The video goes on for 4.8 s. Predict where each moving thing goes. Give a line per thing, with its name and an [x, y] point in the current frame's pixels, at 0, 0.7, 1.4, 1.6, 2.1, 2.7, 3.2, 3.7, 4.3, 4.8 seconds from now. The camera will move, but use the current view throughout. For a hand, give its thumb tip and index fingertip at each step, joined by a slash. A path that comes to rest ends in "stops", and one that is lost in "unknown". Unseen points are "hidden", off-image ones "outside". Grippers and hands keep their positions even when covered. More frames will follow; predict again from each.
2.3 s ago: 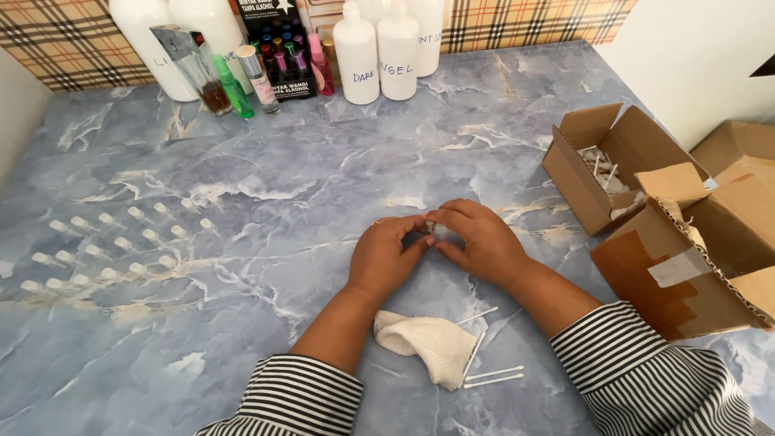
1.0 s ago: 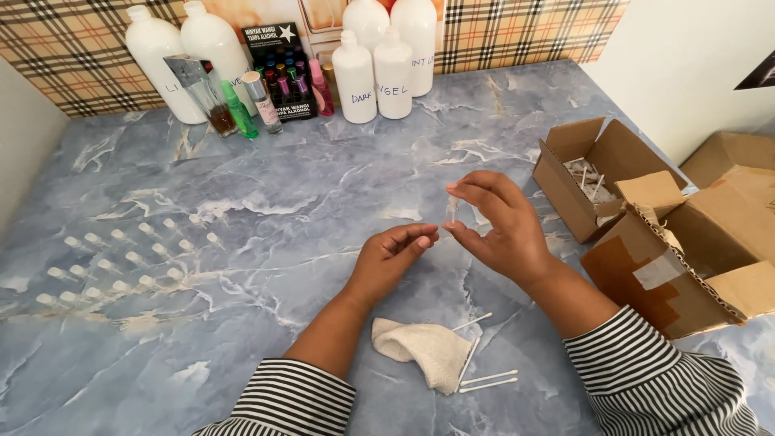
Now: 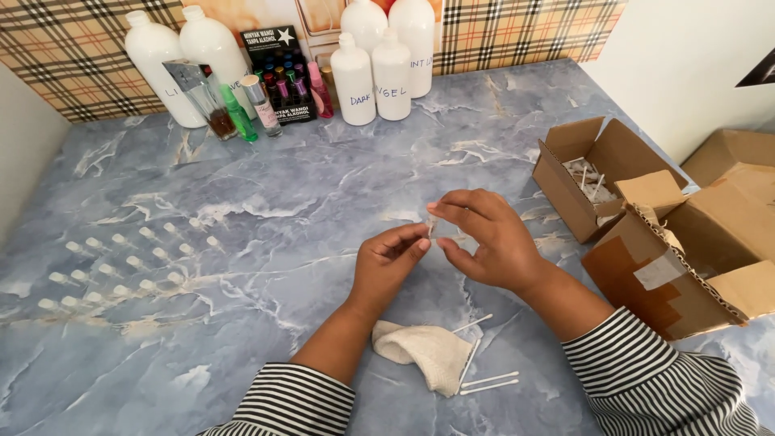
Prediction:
small clear vial with white cap: [430, 229] [430, 224] [431, 227] [432, 226] [436, 227] [424, 227] [281, 259] [215, 271] [201, 278] [202, 277]
left hand: [428, 242]/[426, 226] [419, 231]/[415, 215] [425, 236]/[418, 219] [429, 239]/[422, 223] [434, 240]/[429, 220] [430, 243]/[421, 217] [289, 271]/[274, 247] [225, 304]/[208, 272] [216, 308]/[198, 280] [217, 312]/[194, 282]
right hand: [439, 237]/[430, 210] [440, 224]/[439, 217] [441, 225]/[441, 221] [439, 230]/[440, 212] [433, 239]/[434, 211] [429, 235]/[435, 224] [290, 262]/[291, 245] [229, 274]/[227, 264] [220, 281]/[215, 270] [222, 281]/[221, 268]

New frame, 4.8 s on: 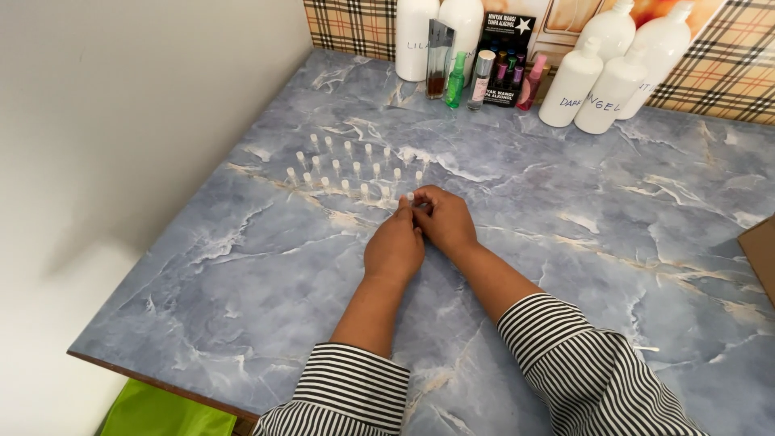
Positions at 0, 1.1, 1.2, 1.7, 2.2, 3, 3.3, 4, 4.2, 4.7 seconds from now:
left hand: [415, 234]/[399, 203] [469, 265]/[470, 260] [486, 263]/[490, 257] [598, 266]/[608, 248] [603, 282]/[610, 274] [614, 283]/[623, 267] outside outside outside outside
right hand: [410, 212]/[413, 201] [476, 199]/[471, 185] [525, 203]/[523, 187] [620, 283]/[615, 272] [624, 281]/[619, 272] [664, 293]/[663, 281] outside outside outside outside

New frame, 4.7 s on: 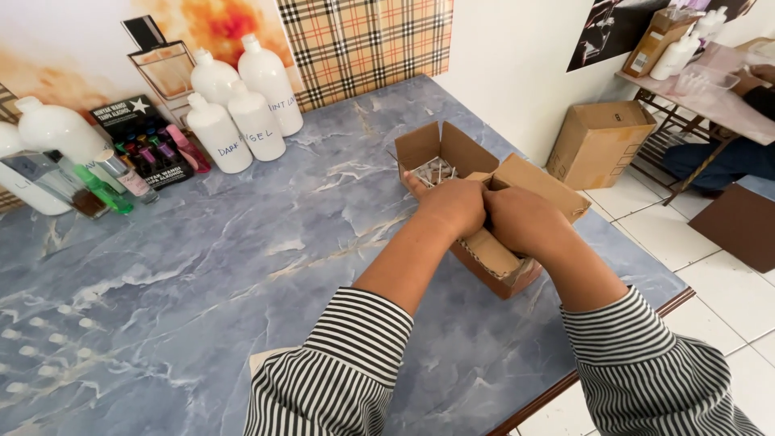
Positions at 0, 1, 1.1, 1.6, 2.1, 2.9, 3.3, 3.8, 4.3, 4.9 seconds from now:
small clear glass vial: hidden [480, 179] [485, 178] [482, 149] [355, 226] [347, 259] [342, 259] [335, 260] stops
left hand: [465, 213]/[477, 202] [474, 184]/[485, 163] [480, 177]/[490, 165] [473, 166]/[483, 133] [354, 238]/[343, 204] [340, 271]/[332, 247] [335, 272]/[326, 247] [328, 268]/[326, 246] [335, 273]/[323, 246] [324, 264]/[326, 245]
right hand: [501, 224]/[495, 225] [487, 195]/[486, 172] [490, 190]/[491, 170] [484, 157]/[490, 140] [357, 228]/[358, 207] [344, 263]/[339, 247] [344, 267]/[336, 245] [339, 271]/[333, 245] [336, 273]/[331, 247] [335, 267]/[335, 239]

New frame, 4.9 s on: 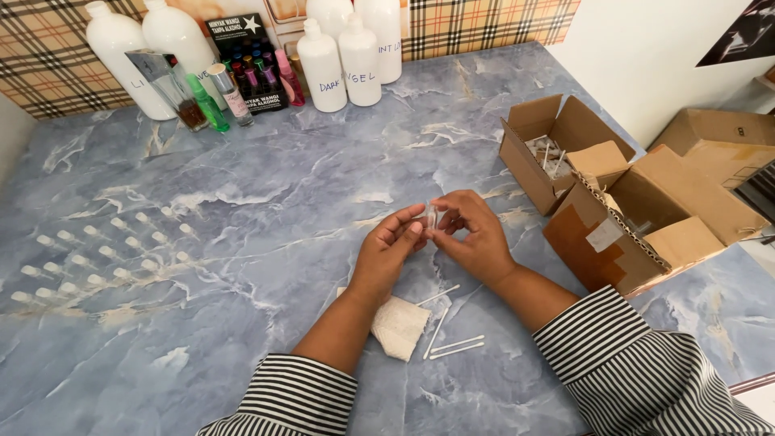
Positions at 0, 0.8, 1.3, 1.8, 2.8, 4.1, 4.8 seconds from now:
left hand: [417, 226]/[420, 205] [425, 231]/[424, 216] [419, 224]/[426, 214] [427, 236]/[416, 212] [428, 239]/[417, 218] [427, 234]/[421, 214] [418, 230]/[413, 204]
right hand: [427, 231]/[435, 202] [424, 236]/[429, 210] [431, 228]/[439, 214] [432, 228]/[436, 218] [430, 230]/[430, 209] [431, 230]/[438, 194] [424, 237]/[425, 213]

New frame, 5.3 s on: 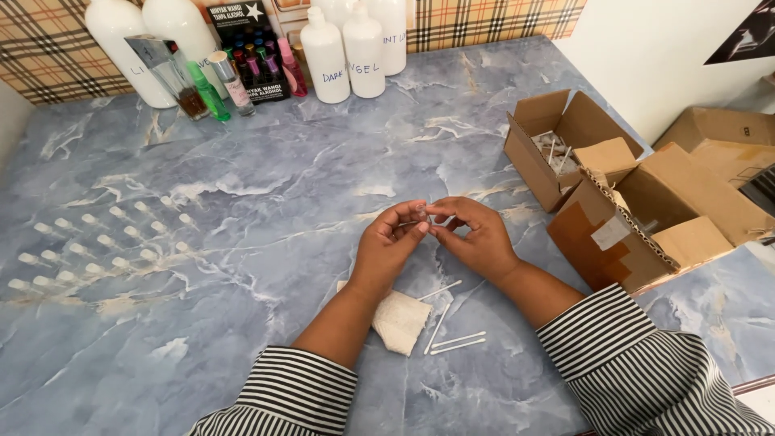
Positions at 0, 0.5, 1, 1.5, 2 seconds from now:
small clear glass vial: [429, 217] [413, 212] [415, 215] [407, 209] [399, 212]
white cotton swab: [440, 289] [440, 289] [434, 295] [442, 246] [444, 211]
left hand: [424, 226]/[420, 201] [418, 222]/[412, 203] [421, 225]/[414, 206] [412, 216]/[408, 201] [402, 222]/[401, 207]
right hand: [428, 229]/[429, 208] [428, 243]/[425, 228] [436, 298]/[441, 295] [439, 254]/[443, 248] [450, 213]/[443, 203]

